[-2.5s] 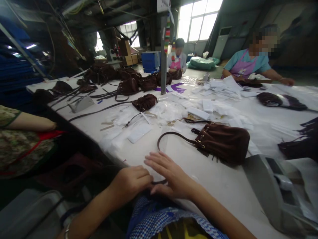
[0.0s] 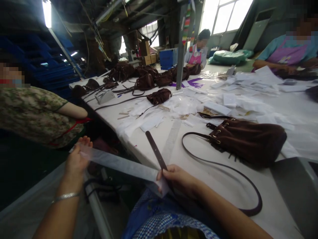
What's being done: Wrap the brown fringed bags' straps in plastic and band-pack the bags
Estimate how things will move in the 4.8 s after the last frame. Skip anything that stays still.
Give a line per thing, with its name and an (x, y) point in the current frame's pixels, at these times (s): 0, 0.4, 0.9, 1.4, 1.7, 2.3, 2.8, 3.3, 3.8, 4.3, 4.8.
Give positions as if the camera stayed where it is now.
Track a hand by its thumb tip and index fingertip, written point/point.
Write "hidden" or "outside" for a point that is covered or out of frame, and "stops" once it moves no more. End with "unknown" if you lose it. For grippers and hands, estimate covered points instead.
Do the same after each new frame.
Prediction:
brown fringed bag with long strap: (248, 141) (246, 142) (248, 145) (249, 146) (248, 145) (239, 147) (222, 142) (229, 143) (228, 146) (216, 145) (212, 149)
long clear plastic sleeve: (123, 166) (141, 165) (165, 177) (152, 174) (155, 169) (141, 165) (125, 156) (133, 161) (135, 165) (136, 172) (135, 177)
left hand: (77, 146)/(81, 139) (138, 176)/(143, 180) (165, 200)/(168, 200) (134, 145)/(133, 143) (147, 163)/(157, 166) (138, 161)/(138, 159) (124, 153)/(124, 153) (138, 162)/(140, 161) (148, 171)/(150, 172) (134, 170)/(144, 168) (138, 174)/(142, 167)
right hand: (164, 172)/(159, 181) (165, 158)/(159, 159) (172, 152)/(165, 151) (162, 177)/(154, 180) (162, 166)/(155, 169) (169, 157)/(162, 156) (155, 179)/(158, 195) (156, 177)/(155, 190) (149, 173)/(148, 157) (139, 173)/(142, 184) (164, 186)/(155, 165)

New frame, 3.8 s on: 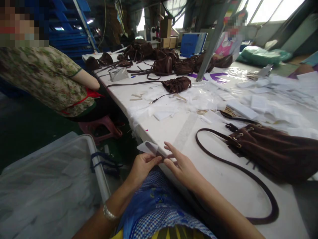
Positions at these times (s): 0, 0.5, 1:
brown fringed bag with long strap: (276, 151) (264, 147) (258, 151)
long clear plastic sleeve: (149, 149) (150, 155) (148, 160)
left hand: (163, 157)/(163, 159) (148, 153)/(157, 153) (153, 158)/(155, 152)
right hand: (164, 159)/(163, 144) (153, 157)/(154, 168) (179, 175)/(171, 153)

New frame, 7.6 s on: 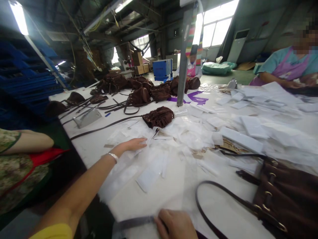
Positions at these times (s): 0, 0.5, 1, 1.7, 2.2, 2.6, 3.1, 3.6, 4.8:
brown fringed bag with long strap: (289, 199) outside hidden hidden hidden hidden outside outside outside
long clear plastic sleeve: (130, 224) outside outside hidden hidden outside outside outside outside
left hand: (148, 143)/(148, 137) (133, 193)/(134, 191) outside unknown
right hand: (159, 221)/(162, 226) outside outside unknown

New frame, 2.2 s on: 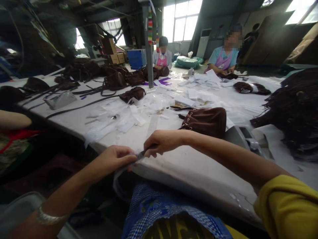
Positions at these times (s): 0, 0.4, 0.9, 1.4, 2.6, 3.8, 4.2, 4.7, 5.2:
brown fringed bag with long strap: (206, 122) (207, 122) (201, 128) (202, 129) (206, 132) (207, 133) (211, 123) (207, 120) (206, 118)
long clear plastic sleeve: (119, 176) (113, 172) (134, 164) (139, 161) (148, 163) (148, 164) (158, 156) (155, 153) (203, 131)
left hand: (137, 157)/(137, 164) (134, 154)/(131, 161) (155, 148)/(152, 155) (162, 146)/(158, 153) (178, 144)/(175, 146) (182, 150)/(174, 157) (150, 172)/(147, 179) (155, 160)/(151, 165) (155, 155)/(152, 157)
right hand: (146, 158)/(150, 160) (168, 145)/(170, 146) (173, 149)/(169, 147) (177, 149)/(172, 146) (179, 153)/(174, 148) (180, 155)/(172, 142) (187, 136)/(186, 137) (155, 159)/(149, 155) (178, 151)/(172, 136)

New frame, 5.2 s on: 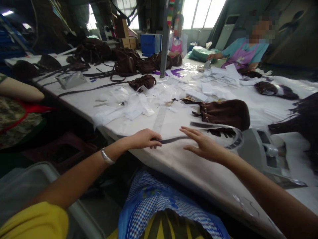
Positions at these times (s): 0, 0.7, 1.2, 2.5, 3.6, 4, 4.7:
long clear plastic sleeve: (219, 129) (217, 141) (230, 146) (170, 134) (249, 168) (250, 170) (253, 171)
left hand: (162, 146)/(158, 148) (156, 138)/(161, 138) (168, 144)/(171, 144) (134, 126)/(138, 126) (161, 111)/(159, 112) (161, 109)/(161, 115) (156, 115)/(154, 115)
right hand: (187, 146)/(182, 130) (196, 146)/(192, 145) (188, 143)/(186, 144) (223, 151)/(215, 145) (176, 158)/(168, 146) (170, 143)/(168, 141) (169, 144)/(171, 141)

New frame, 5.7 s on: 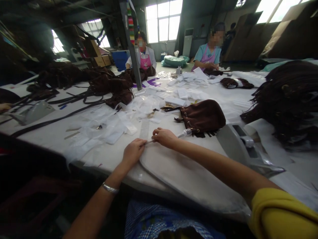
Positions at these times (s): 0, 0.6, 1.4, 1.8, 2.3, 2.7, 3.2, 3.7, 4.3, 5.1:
brown fringed bag with long strap: (203, 117) (200, 118) (198, 119) (199, 119) (201, 118) (201, 119) (201, 120) (201, 120) (200, 119) (192, 119)
long clear plastic sleeve: (194, 200) (211, 221) (203, 220) (205, 226) (200, 226) (196, 228) (192, 228) (185, 227) (179, 223) (177, 212)
left hand: (144, 145)/(148, 143) (143, 147)/(144, 145) (145, 147)/(145, 147) (149, 146)/(151, 145) (152, 149)/(155, 142) (151, 154)/(150, 153) (153, 153)/(153, 152) (149, 154)/(151, 155) (153, 152)/(152, 157) (152, 152)/(154, 152)
right hand: (155, 140)/(152, 140) (156, 148)/(149, 149) (149, 148)/(150, 149) (154, 146)/(150, 144) (157, 148)/(153, 148) (157, 153)/(157, 153) (161, 163)/(161, 162) (158, 161)/(153, 163) (158, 154)/(162, 160) (160, 155)/(161, 157)

